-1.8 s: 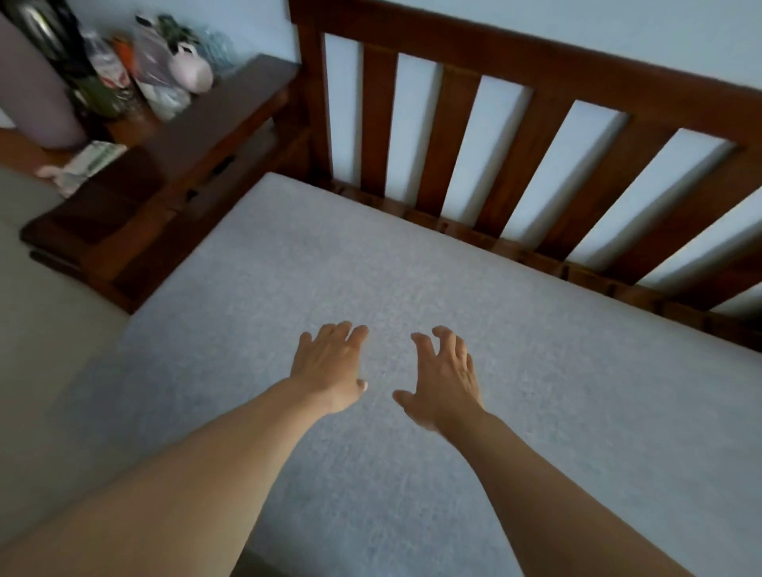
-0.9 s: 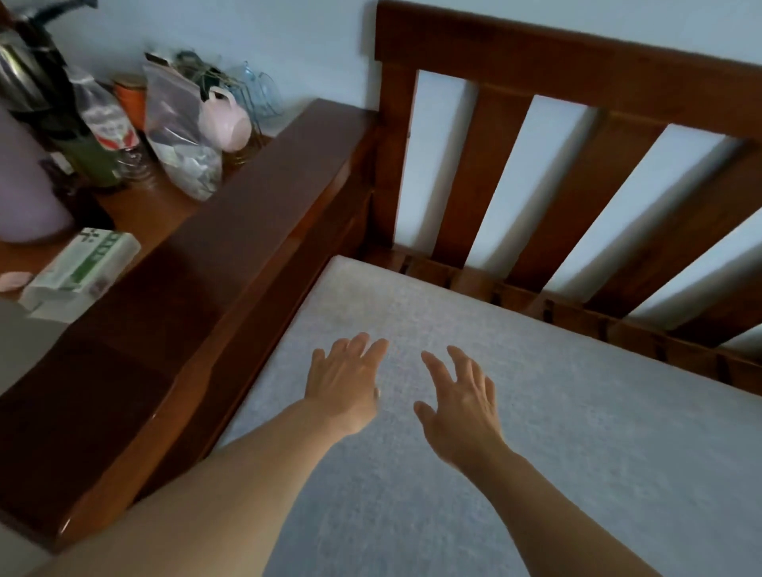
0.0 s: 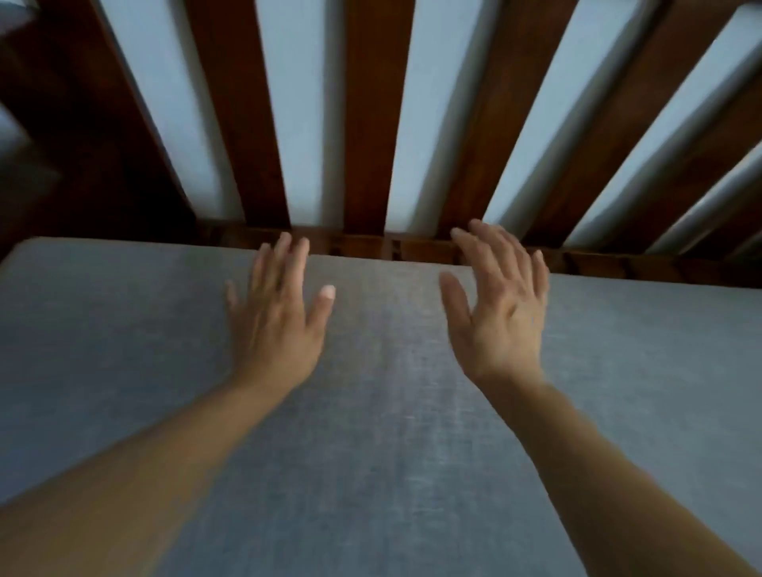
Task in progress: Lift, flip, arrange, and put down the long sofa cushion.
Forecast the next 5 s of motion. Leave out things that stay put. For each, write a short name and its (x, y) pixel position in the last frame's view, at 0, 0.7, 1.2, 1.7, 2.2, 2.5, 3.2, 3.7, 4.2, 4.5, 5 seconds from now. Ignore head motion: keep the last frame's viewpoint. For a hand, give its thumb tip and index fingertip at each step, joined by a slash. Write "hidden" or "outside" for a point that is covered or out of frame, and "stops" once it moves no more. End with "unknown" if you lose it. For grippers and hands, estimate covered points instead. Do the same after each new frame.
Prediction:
left hand: (332, 298)/(311, 257) (323, 537)/(297, 454) outside outside outside outside outside outside/(751, 324) (727, 319)/(683, 284) outside outside
right hand: (426, 290)/(444, 243) (438, 542)/(456, 455) outside outside outside outside outside outside outside/(752, 295) outside outside

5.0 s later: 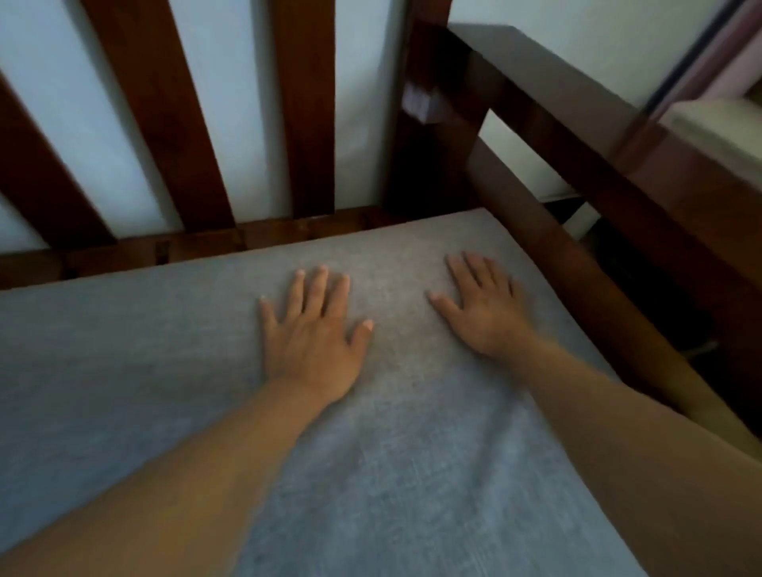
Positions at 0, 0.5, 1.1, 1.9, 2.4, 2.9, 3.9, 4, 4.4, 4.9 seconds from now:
left hand: (373, 305)/(343, 257) (264, 501)/(236, 414) outside outside outside unknown
right hand: (434, 285)/(455, 251) (330, 459)/(367, 382) outside outside outside unknown

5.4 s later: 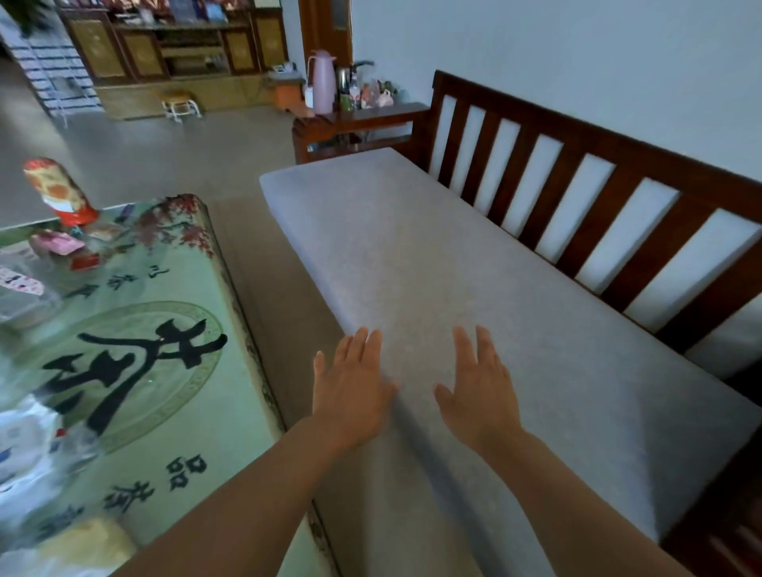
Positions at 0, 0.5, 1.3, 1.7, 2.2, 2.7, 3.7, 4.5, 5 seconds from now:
long gray sofa cushion: (464, 297) (464, 297) (464, 297) (464, 297) (464, 297) (464, 297) (496, 501) (506, 514) (505, 509)
left hand: (396, 371)/(375, 320) (439, 425)/(420, 373) (475, 517)/(494, 465) (474, 528)/(502, 473) (515, 569)/(520, 523) outside (517, 567)/(521, 563) (534, 567)/(537, 558) (510, 548)/(511, 547)
right hand: (433, 376)/(461, 317) (464, 433)/(493, 377) (472, 559)/(513, 503) (482, 533)/(520, 493) outside/(538, 555) outside outside outside outside

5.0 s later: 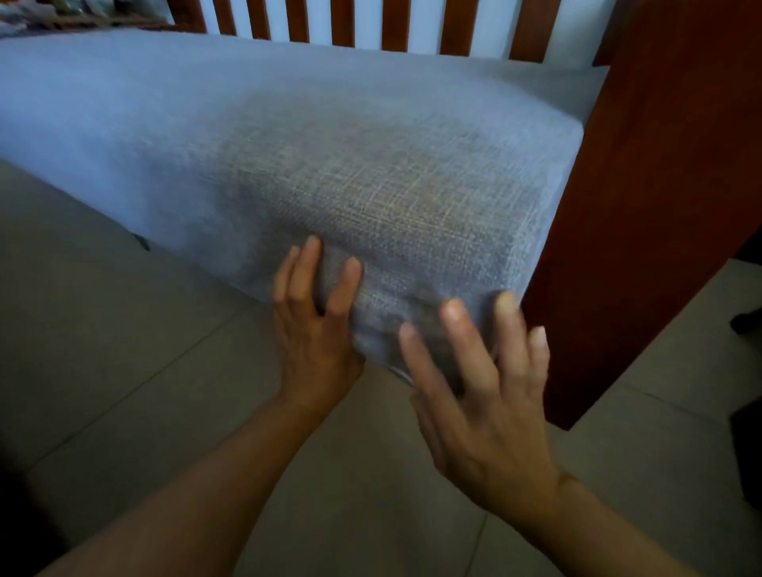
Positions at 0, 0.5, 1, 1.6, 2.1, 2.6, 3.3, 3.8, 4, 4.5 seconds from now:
long gray sofa cushion: (292, 155) (282, 151) (280, 148) (296, 159) (283, 152) (297, 147) (250, 115) (231, 106) (228, 94) (254, 17)
left hand: (372, 301)/(348, 256) (356, 322)/(313, 259) (384, 348)/(361, 251) (454, 368)/(458, 299) (480, 364)/(533, 298) (450, 344)/(510, 316) (550, 161)/(569, 45) (562, 77)/outside outside outside
right hand: (421, 363)/(415, 322) (413, 336)/(392, 299) (408, 346)/(381, 301) (451, 367)/(527, 274) (462, 301)/(545, 239) (460, 309)/(538, 228) (497, 170)/outside outside outside outside

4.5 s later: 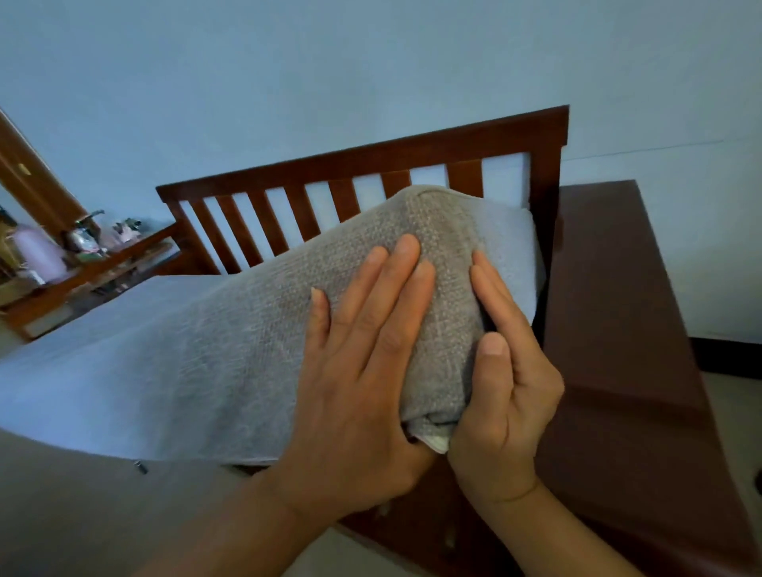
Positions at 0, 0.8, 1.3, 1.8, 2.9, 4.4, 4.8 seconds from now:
long gray sofa cushion: (244, 357) (358, 121) (387, 118) (387, 142) (308, 172) (184, 182) (188, 184)
left hand: (468, 387)/(417, 262) (550, 81)/outside (531, 19)/outside (531, 14)/(531, 2) (342, 73)/(347, 46) (158, 125)/(159, 132) (161, 118)/(162, 132)
right hand: (491, 331)/(483, 271) (572, 7)/(555, 21) outside outside (347, 52)/(358, 46) (161, 125)/(179, 124) (163, 107)/(180, 122)

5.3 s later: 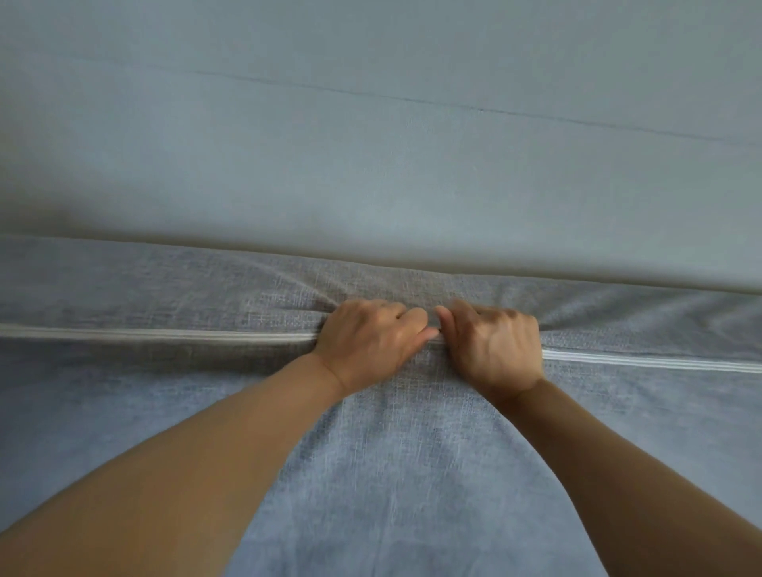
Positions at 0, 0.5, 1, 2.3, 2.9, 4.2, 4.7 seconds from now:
long gray sofa cushion: (381, 428) (356, 441) (226, 420) (185, 415) (185, 415) (373, 381) (409, 386)
left hand: (431, 319)/(401, 330) (337, 431)/(354, 363) (136, 516)/(170, 453) (42, 546)/(93, 506) (55, 534)/(107, 482) (391, 323)/(383, 252) (416, 291)/(378, 263)
right hand: (443, 299)/(461, 326) (414, 372)/(435, 334) (259, 503)/(202, 458) (183, 540)/(129, 533) (182, 523)/(147, 508) (412, 342)/(452, 259) (468, 303)/(516, 291)

